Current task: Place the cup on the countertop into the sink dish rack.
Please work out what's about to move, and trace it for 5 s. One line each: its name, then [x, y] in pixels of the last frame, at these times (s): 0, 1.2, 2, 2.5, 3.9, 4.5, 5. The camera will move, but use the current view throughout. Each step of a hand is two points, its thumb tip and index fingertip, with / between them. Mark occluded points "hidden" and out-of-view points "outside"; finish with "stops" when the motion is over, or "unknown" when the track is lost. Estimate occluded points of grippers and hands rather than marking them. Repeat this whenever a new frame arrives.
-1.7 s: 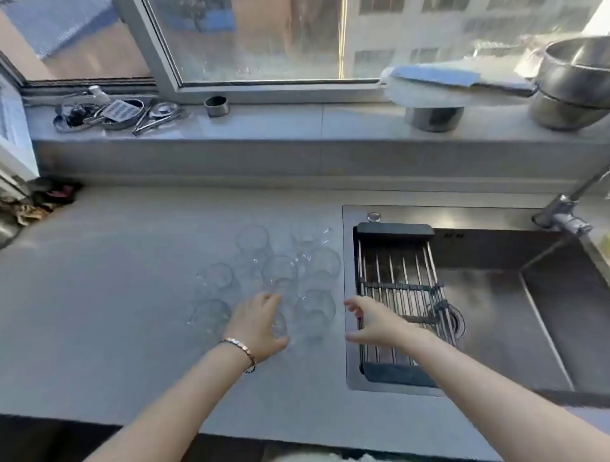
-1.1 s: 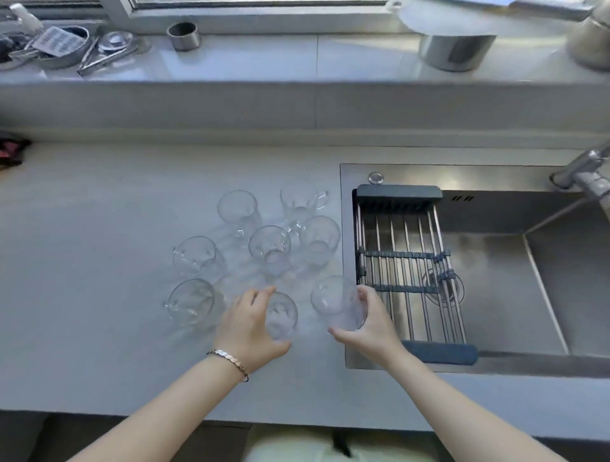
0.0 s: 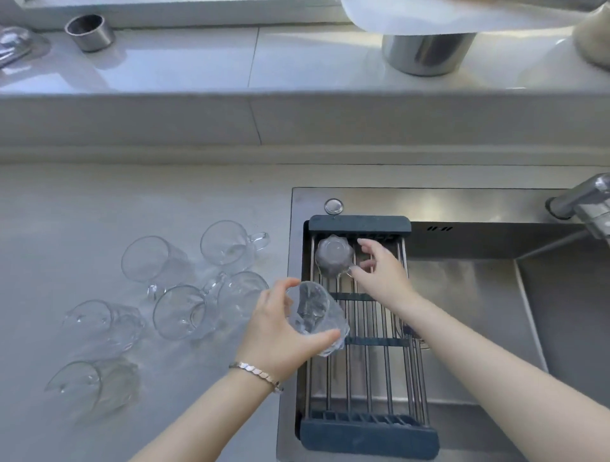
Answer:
clear glass mug with sticker: [316, 316] [369, 254] stops
clear glass mug: [242, 297] [242, 297] [324, 340] [329, 297] [337, 291] stops
clear glass mug: [186, 312] [186, 312] [216, 327] [253, 351] [373, 306] [376, 296] [378, 295]
left hand: [338, 330]/[306, 279] [314, 282]/[335, 242] [233, 353]/[208, 294] [270, 381]/[244, 311] [325, 304]/[341, 277] [322, 314]/[341, 281] [208, 277]/[183, 231]
right hand: [350, 268]/[352, 236] [356, 304]/[356, 267] [315, 366]/[334, 309] [324, 313]/[323, 274] [351, 309]/[389, 291] [366, 313]/[394, 296] [264, 290]/[282, 244]

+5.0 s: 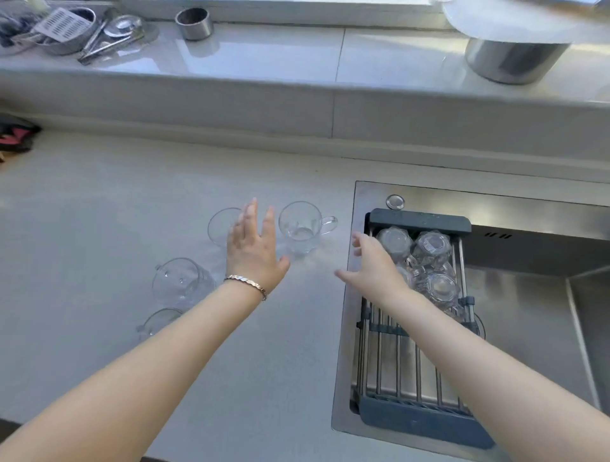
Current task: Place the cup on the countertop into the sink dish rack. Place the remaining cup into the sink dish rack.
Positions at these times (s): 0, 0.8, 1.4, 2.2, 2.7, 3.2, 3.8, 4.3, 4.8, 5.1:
clear glass mug: [301, 227] [337, 274] [339, 292] [391, 324] [402, 328] [394, 324] stops
clear glass mug: [226, 230] [278, 268] [285, 284] [324, 337] [447, 357] [434, 336] [445, 332] stops
tinted glass mug: [162, 326] [162, 326] [162, 326] [162, 326] [162, 326] [162, 326] [162, 326] [180, 344] [428, 412] [411, 396]
clear glass mug: [182, 281] [182, 281] [182, 281] [182, 281] [182, 281] [182, 281] [182, 281] [188, 278] [282, 343] [330, 382]
left hand: [284, 252]/[267, 207] [288, 289]/[273, 244] [299, 304]/[280, 258] [342, 366]/[322, 297] [425, 319]/[407, 314] [373, 336]/[402, 308] [208, 301]/[179, 251] [199, 298]/[178, 255] [298, 373]/[275, 310] [350, 416]/[323, 341]
right hand: [334, 270]/[352, 230] [342, 306]/[353, 308] [325, 319]/[338, 274] [377, 327]/[402, 302] [441, 394]/[459, 347] [447, 348]/[438, 312] [241, 372]/[247, 325] [175, 369]/[204, 313] [408, 425]/[438, 384] [404, 362]/[421, 364]

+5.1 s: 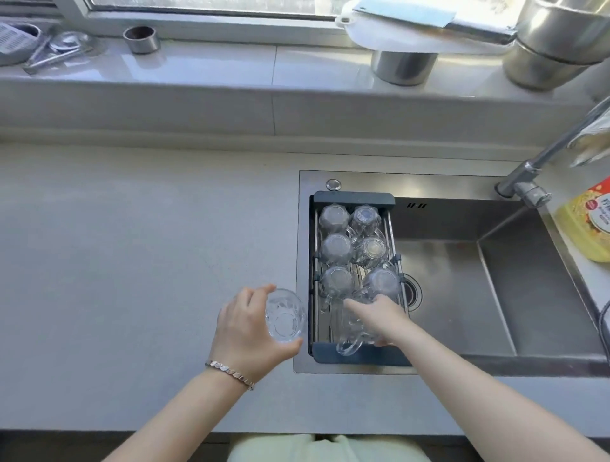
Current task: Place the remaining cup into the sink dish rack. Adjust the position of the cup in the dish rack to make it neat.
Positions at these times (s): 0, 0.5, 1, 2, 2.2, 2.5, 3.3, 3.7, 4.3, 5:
clear glass mug with sticker: [365, 220] [365, 220] [365, 220] [365, 220] [365, 220] [365, 220] [365, 220] [366, 218] [390, 210] [372, 208]
tinted glass mug: [355, 327] [342, 321] stops
clear glass mug: [283, 314] [284, 318] [395, 314] [378, 316] [378, 316] [380, 319] stops
left hand: [301, 336]/[275, 283] [305, 337]/[274, 283] [386, 295]/[361, 288] [346, 331]/[351, 295] [343, 331]/[352, 295] [334, 323]/[350, 297] [338, 237]/[348, 226] [322, 229]/[348, 203] [341, 226]/[329, 204] [346, 228]/[331, 207]
right hand: [347, 301]/[364, 307] [334, 305]/[351, 316] [389, 343]/[408, 299] [366, 330]/[369, 293] [365, 332]/[368, 295] [367, 338]/[369, 301] [384, 232]/[386, 226] [352, 221]/[378, 213] [384, 224]/[386, 195] [379, 223]/[362, 194]

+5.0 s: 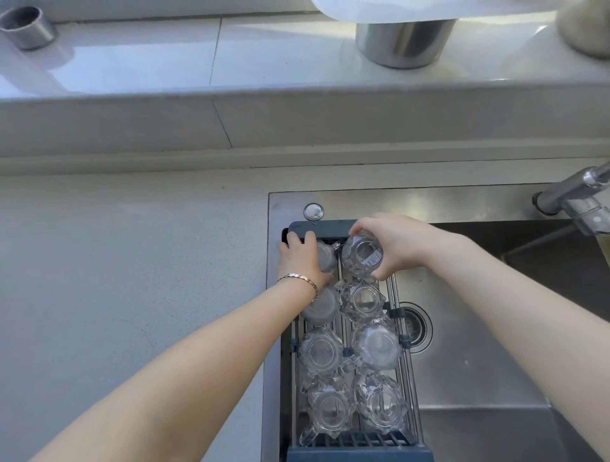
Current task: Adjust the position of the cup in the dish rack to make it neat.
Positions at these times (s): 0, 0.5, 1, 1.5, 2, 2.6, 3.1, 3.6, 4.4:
clear glass mug: [321, 351] [321, 351] [321, 351] [321, 351] [321, 351] [321, 351] [321, 351] [324, 352] [336, 342]
clear glass mug: [376, 345] [376, 345] [376, 345] [376, 345] [376, 345] [376, 345] [376, 345] [379, 348] [405, 353]
left hand: [330, 272]/[311, 243] [330, 273]/[311, 242] [327, 266]/[309, 235] [325, 316]/[322, 276] [320, 315]/[322, 277] [320, 315]/[321, 277] [322, 316]/[321, 276] [303, 357]/[344, 330] [344, 365]/[323, 314]
right hand: [372, 277]/[349, 232] [359, 276]/[348, 237] [344, 268]/[369, 240] [338, 318]/[372, 278] [366, 326]/[354, 273] [363, 313]/[384, 280] [345, 313]/[375, 285] [375, 349]/[396, 324] [403, 388]/[399, 324]

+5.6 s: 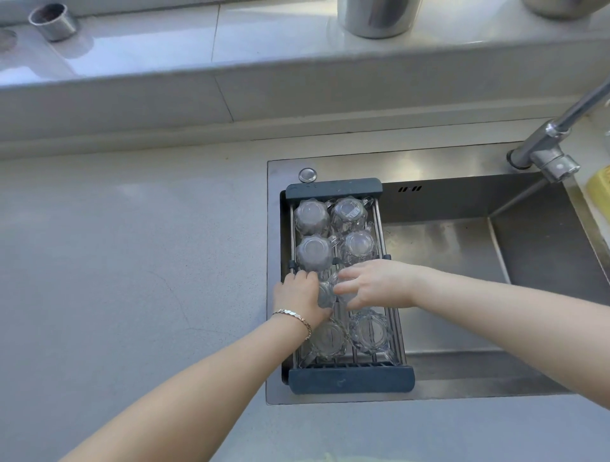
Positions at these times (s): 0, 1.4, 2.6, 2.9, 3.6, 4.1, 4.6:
clear glass mug: [370, 332] [370, 332] [370, 331] [368, 327] [400, 340] [367, 342] [371, 342]
left hand: [330, 305]/[313, 278] [355, 261]/[368, 230] [290, 377]/[333, 351] [317, 338]/[350, 337] [343, 357]/[331, 299] [349, 340]/[325, 310] [350, 340]/[326, 312]
right hand: [365, 292]/[350, 301] [351, 303]/[362, 272] [354, 342]/[383, 310] [349, 342]/[371, 304] [412, 374]/[388, 316] [386, 350]/[345, 331] [396, 359]/[365, 328]

